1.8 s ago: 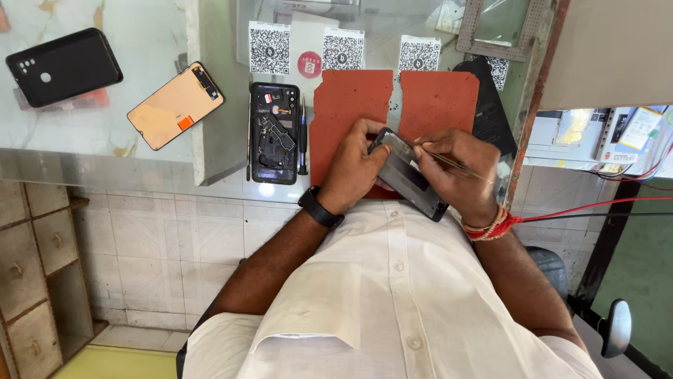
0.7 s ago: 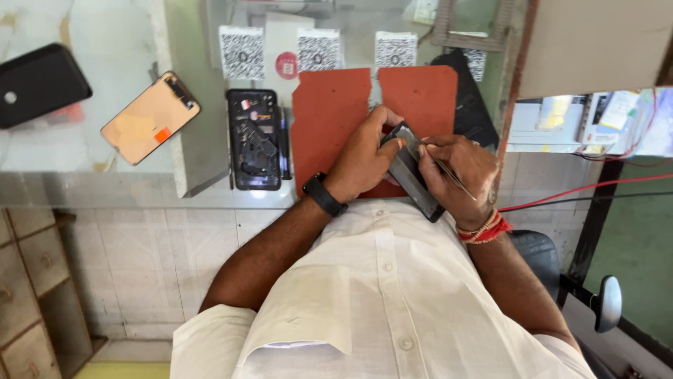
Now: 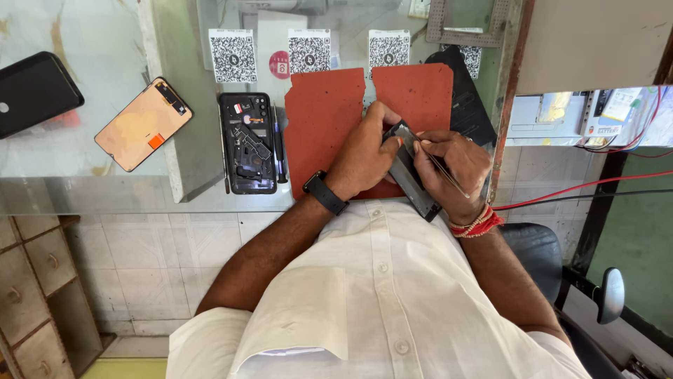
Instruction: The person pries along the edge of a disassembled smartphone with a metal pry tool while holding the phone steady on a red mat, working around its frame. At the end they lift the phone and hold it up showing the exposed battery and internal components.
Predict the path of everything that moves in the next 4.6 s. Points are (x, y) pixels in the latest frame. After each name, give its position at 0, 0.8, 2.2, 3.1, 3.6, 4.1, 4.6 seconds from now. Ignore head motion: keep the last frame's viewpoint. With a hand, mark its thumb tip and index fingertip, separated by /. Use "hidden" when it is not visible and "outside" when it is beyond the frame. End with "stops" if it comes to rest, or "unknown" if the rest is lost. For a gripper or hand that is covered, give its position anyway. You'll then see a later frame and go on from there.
dark gray smartphone frame: (411, 171) (392, 180) (378, 185) (360, 197) (357, 198) (357, 212) (356, 212)
thin metal pry tool: (443, 171) (419, 180) (407, 178) (391, 181) (374, 179) stops
left hand: (400, 135)/(396, 118) (376, 147)/(375, 130) (365, 149)/(359, 132) (344, 162)/(341, 145) (341, 164)/(336, 149) (339, 178)/(335, 162) (338, 177)/(333, 161)
right hand: (415, 142)/(428, 147) (392, 150)/(402, 156) (375, 150)/(387, 157) (358, 161)/(366, 163) (345, 163)/(349, 162) (344, 170)/(350, 169) (339, 168)/(344, 167)

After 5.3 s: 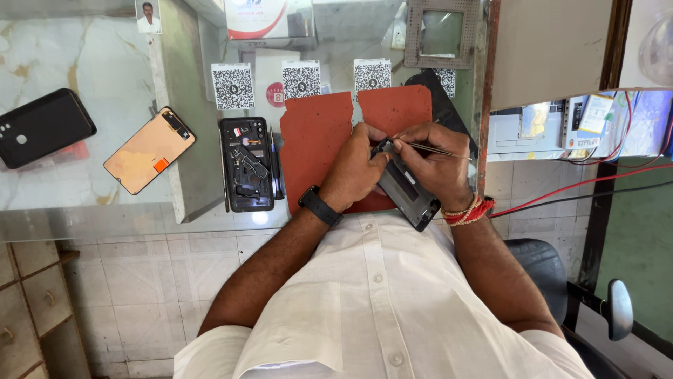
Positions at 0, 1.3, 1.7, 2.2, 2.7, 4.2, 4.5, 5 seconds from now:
dark gray smartphone frame: (405, 185) (398, 183) (398, 182) (399, 181) (400, 183) (333, 255) (293, 284) (295, 276)
left hand: (389, 154)/(382, 140) (383, 151)/(377, 136) (382, 152)/(376, 137) (384, 150)/(377, 135) (382, 151)/(377, 138) (328, 232)/(325, 210) (289, 266)/(289, 238) (283, 255)/(289, 230)
right hand: (398, 142)/(402, 140) (388, 136)/(394, 135) (387, 132)/(392, 131) (389, 129)/(395, 129) (393, 131)/(399, 133) (344, 250)/(354, 234) (288, 263)/(302, 256) (317, 243)/(319, 249)

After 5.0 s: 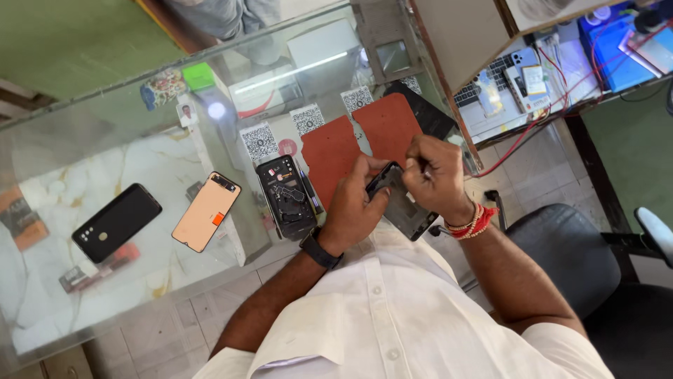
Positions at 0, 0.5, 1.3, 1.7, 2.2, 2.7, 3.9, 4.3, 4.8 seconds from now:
dark gray smartphone frame: (402, 202) (424, 161) (421, 152) (420, 159) stops
thin metal pry tool: hidden hidden hidden hidden (443, 108) (430, 133) (433, 141) (437, 140) (431, 120)
left hand: (386, 189)/(384, 165) (404, 149)/(399, 131) (404, 134)/(401, 119) (400, 145)/(393, 131) stops
right hand: (412, 160)/(415, 165) (419, 117)/(417, 117) (411, 113)/(420, 106) (432, 97)/(436, 107) (431, 111)/(424, 116) (411, 129)/(413, 124) (417, 133)/(419, 130) (416, 134)/(418, 130) (425, 114)/(418, 108)

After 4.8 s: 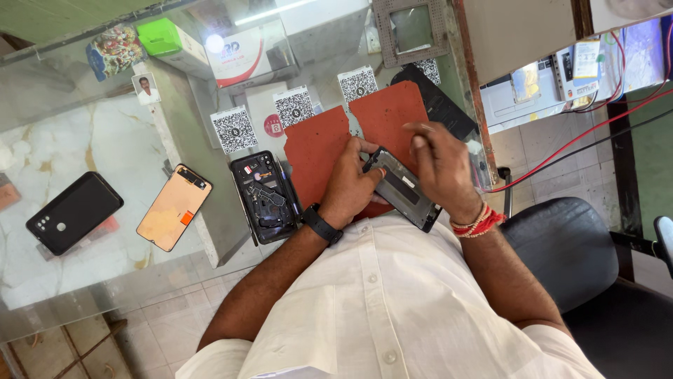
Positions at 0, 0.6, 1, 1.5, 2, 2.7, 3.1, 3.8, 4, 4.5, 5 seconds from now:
dark gray smartphone frame: (402, 189) (402, 187) (404, 183) (402, 182) (400, 182) (400, 180) (400, 179) stops
thin metal pry tool: (423, 150) (419, 115) (442, 136) (426, 152) (422, 152) (424, 155) (424, 149) (424, 142) (424, 141) (425, 137) (432, 140)
left hand: (383, 170)/(378, 149) (382, 168)/(378, 148) (384, 165)/(378, 144) (384, 164)/(378, 140) (382, 164)/(378, 142) (383, 162)/(378, 141) (383, 161)/(381, 139) (383, 159)/(380, 138) stops
right hand: (417, 138)/(410, 127) (407, 131)/(408, 126) (416, 137)/(414, 133) (396, 145)/(401, 142) (395, 145)/(399, 142) (397, 146)/(401, 143) (396, 141)/(401, 137) (394, 136)/(401, 137) (394, 134)/(400, 136) (395, 133)/(402, 134) (402, 133)/(407, 135)

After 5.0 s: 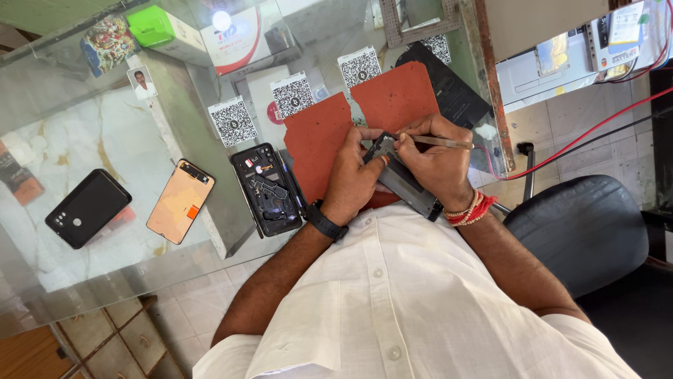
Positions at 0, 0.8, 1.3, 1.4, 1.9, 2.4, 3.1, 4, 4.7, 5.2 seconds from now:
thin metal pry tool: (434, 141) (431, 148) (432, 149) (430, 151) (427, 156) (425, 155) (422, 154) (419, 156) (416, 161) (409, 164)
right hand: (402, 134)/(408, 136) (400, 137)/(408, 138) (399, 135)/(408, 135) (399, 137)/(408, 136) (397, 138)/(406, 141) (395, 136)/(404, 139) (391, 138)/(399, 139) (390, 135)/(399, 140) (388, 137)/(395, 140) (385, 137)/(394, 143)

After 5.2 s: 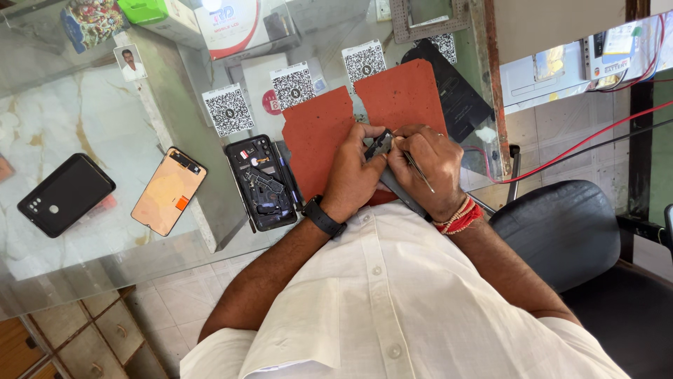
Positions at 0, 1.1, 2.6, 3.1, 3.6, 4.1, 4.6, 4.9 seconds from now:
dark gray smartphone frame: (397, 179) (407, 174) (409, 177) (412, 176) (406, 170) (308, 146) (310, 139) (316, 151)
thin metal pry tool: (416, 168) hidden (423, 162) (437, 146) (450, 130) (463, 115) (478, 104) (459, 90)
left hand: (384, 153)/(383, 131) (387, 153)/(385, 126) (391, 158)/(392, 133) (396, 155)/(397, 132) (387, 149)/(387, 126) (270, 147)/(251, 121) (270, 131)/(254, 104) (276, 142)/(263, 116)
right hand: (394, 139)/(402, 146) (407, 134)/(414, 119) (421, 135)/(428, 140) (408, 141)/(416, 135) (424, 73)/(429, 114) (438, 108)/(409, 100) (431, 98)/(396, 63) (419, 85)/(397, 79)

